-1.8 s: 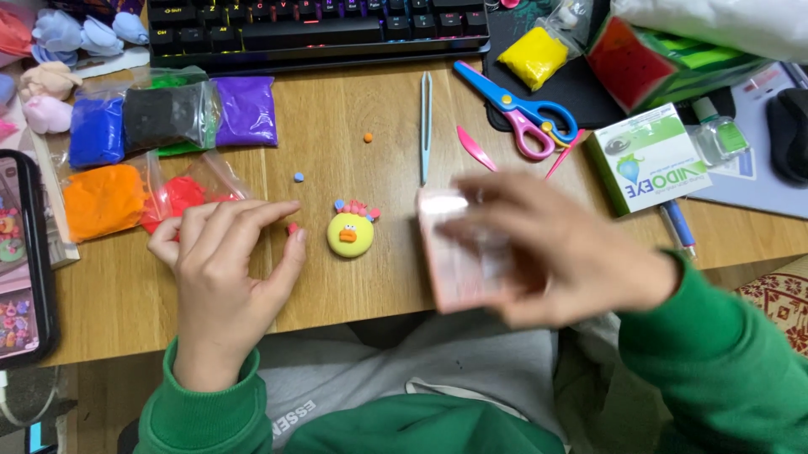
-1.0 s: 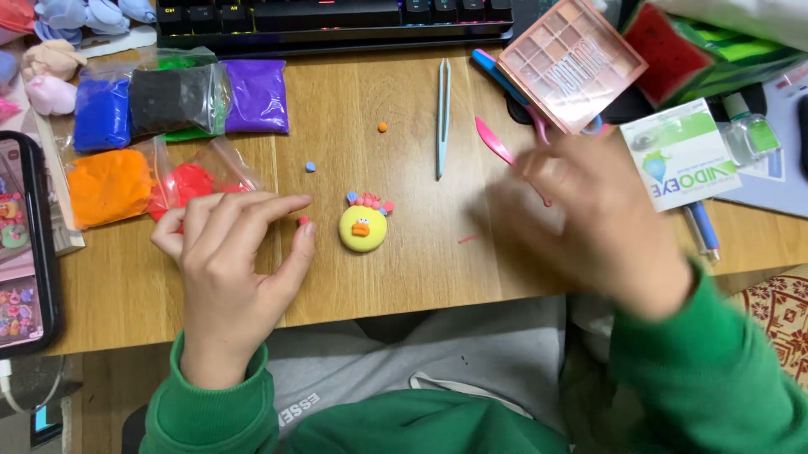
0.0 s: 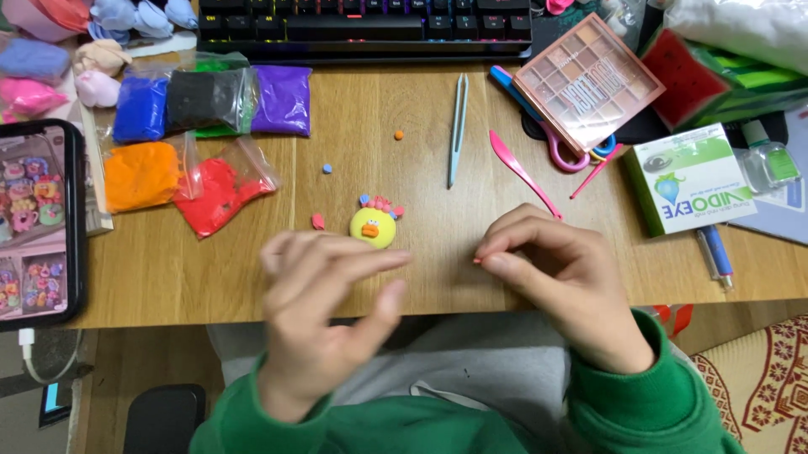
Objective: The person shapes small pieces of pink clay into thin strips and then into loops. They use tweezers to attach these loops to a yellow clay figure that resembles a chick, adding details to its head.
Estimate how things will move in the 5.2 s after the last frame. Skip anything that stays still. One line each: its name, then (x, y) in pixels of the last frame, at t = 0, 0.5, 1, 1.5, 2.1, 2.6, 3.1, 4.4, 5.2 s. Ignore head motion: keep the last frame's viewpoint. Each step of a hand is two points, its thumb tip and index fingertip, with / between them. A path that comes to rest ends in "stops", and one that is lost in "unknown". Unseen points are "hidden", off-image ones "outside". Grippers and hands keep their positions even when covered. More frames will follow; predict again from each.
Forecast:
thin pink clay strip: (477, 261) (463, 287) (457, 294) (467, 303) (468, 312) (463, 314) (467, 320) (451, 307) (451, 304)
left hand: (402, 279)/(406, 263) (461, 300)/(466, 271) (461, 301)/(459, 294) (461, 313)/(463, 301) (462, 319)/(464, 300) (446, 317)/(458, 295) (463, 338)/(461, 299) (442, 317)/(443, 296) (446, 312)/(455, 285)
right hand: (488, 257)/(482, 262) (467, 279)/(448, 306) (481, 302)/(452, 320) (476, 307)/(464, 310) (476, 309)/(463, 303) (478, 310)/(469, 310) (473, 312)/(465, 315) (475, 311)/(445, 322) (462, 313)/(446, 308)

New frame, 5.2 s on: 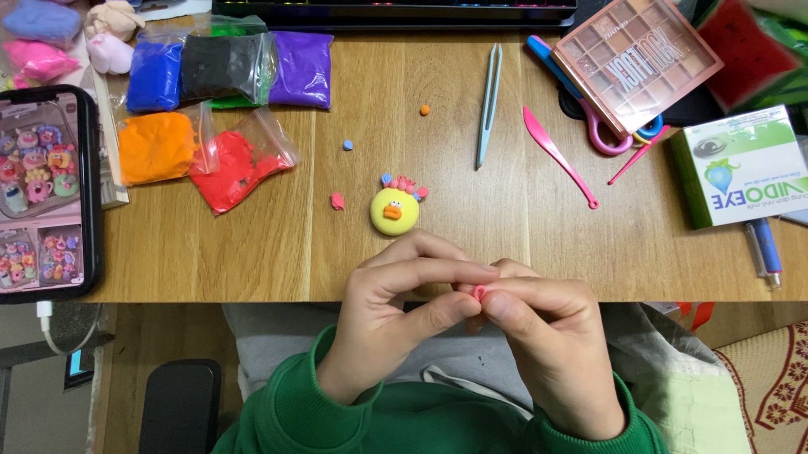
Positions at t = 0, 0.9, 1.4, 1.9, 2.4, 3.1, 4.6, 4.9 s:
thin pink clay strip: (480, 293) (481, 293) (480, 286) (464, 283) (456, 282) (410, 270) (426, 251) (432, 252)
light blue tweezers: (489, 106) (489, 106) (489, 106) (489, 106) (489, 106) (489, 106) (583, 282) (581, 285)
left hand: (475, 301)/(485, 273) (476, 302)/(486, 276) (458, 305)/(466, 265) (457, 290)/(470, 272) (453, 291)/(462, 271) (410, 277)/(409, 270) (427, 263)/(425, 240) (433, 262)/(432, 243)
right hand: (491, 301)/(473, 296) (489, 305)/(474, 299) (485, 295)/(467, 293) (468, 294)/(454, 291) (472, 292)/(453, 283) (501, 165)/(487, 133) (549, 290)/(563, 262) (546, 300)/(556, 269)

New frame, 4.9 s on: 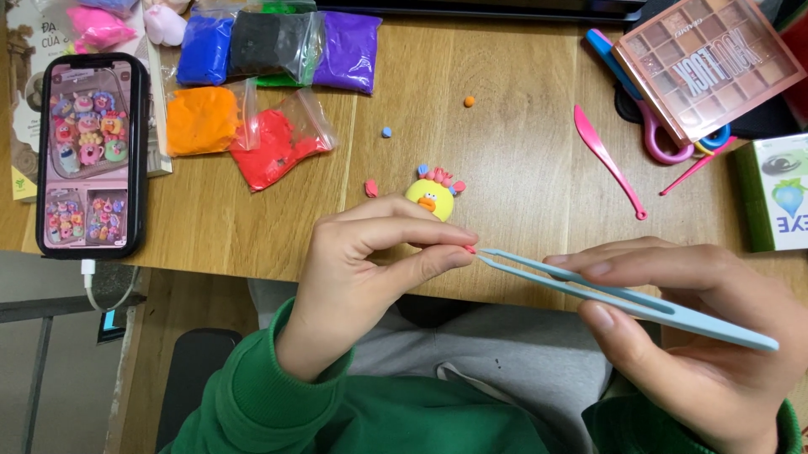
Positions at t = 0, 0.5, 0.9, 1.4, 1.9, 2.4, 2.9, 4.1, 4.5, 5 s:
thin pink clay strip: (470, 248) (475, 253) (477, 253) (521, 235) (519, 228) (537, 225) (535, 233) (526, 228) stops
light blue tweezers: (627, 299) (623, 299) (619, 296) (649, 265) (627, 257) (637, 257) (650, 289) (653, 289) stops
yellow clay chick figure: (429, 199) (429, 199) (429, 199) (429, 199) (429, 199) (446, 213) (505, 246) stops
left hand: (470, 259)/(470, 239) (474, 262)/(475, 242) (474, 262)/(478, 242) (444, 227)/(427, 186) (455, 223)/(383, 154) (459, 249)/(394, 174) (491, 281)/(479, 202) (492, 276)/(469, 197) (496, 279)/(470, 196) (497, 282)/(469, 198)
right hand: (587, 310)/(601, 279) (583, 306)/(596, 277) (578, 303)/(591, 279) (636, 269)/(644, 250) (620, 264)/(628, 244) (639, 269)/(640, 245) (646, 301)/(656, 279) (629, 292)/(649, 278) (632, 292)/(655, 278) (624, 290)/(649, 276)

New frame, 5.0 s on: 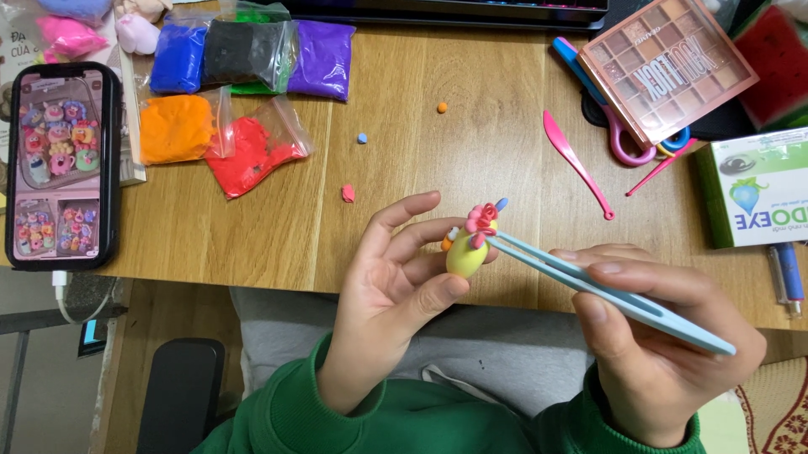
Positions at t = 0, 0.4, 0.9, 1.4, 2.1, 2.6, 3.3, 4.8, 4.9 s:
light blue tweezers: (611, 293) (612, 292) (614, 294) (613, 297) (616, 307) (618, 309) (621, 288) (593, 298) (595, 299)
yellow clay chick figure: (470, 248) (467, 248) (466, 248) (465, 249) (467, 254) (467, 253) (447, 231) (464, 247) (464, 246)
left hand: (463, 284)/(437, 203) (459, 280)/(442, 206) (457, 283)/(437, 206) (462, 286)/(433, 207) (459, 291)/(436, 210) (459, 288)/(437, 209) (459, 262)/(413, 204) (459, 284)/(435, 207) (458, 284)/(433, 207)
right hand: (584, 289)/(608, 275) (589, 294)/(613, 273) (592, 294)/(613, 276) (590, 296)/(611, 278) (595, 309)/(620, 291) (598, 315)/(625, 292) (602, 293)/(622, 277) (580, 311)/(604, 292) (580, 310)/(604, 292)

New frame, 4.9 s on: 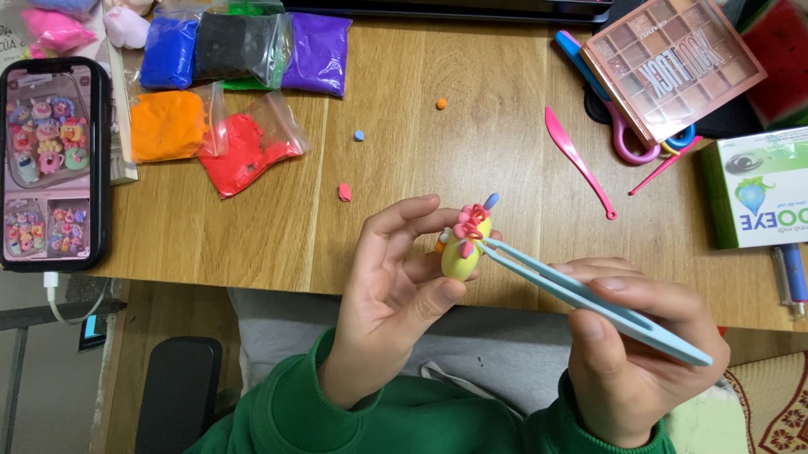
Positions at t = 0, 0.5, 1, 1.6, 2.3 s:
thin pink clay strip: (475, 233) (481, 239) (483, 238) (457, 193) (446, 180)
light blue tweezers: (597, 301) (598, 300) (602, 303) (622, 276) (553, 198)
yellow clay chick figure: (463, 247) (465, 251) (463, 250) (426, 205) (422, 199)
left hand: (457, 287)/(432, 206) (463, 290)/(432, 208) (460, 290)/(430, 210) (436, 242)/(393, 178) (374, 219)/(340, 168)
right hand: (583, 313)/(607, 294) (581, 308)/(602, 292) (585, 311)/(609, 292) (602, 268)/(627, 256) (526, 250)/(541, 201)

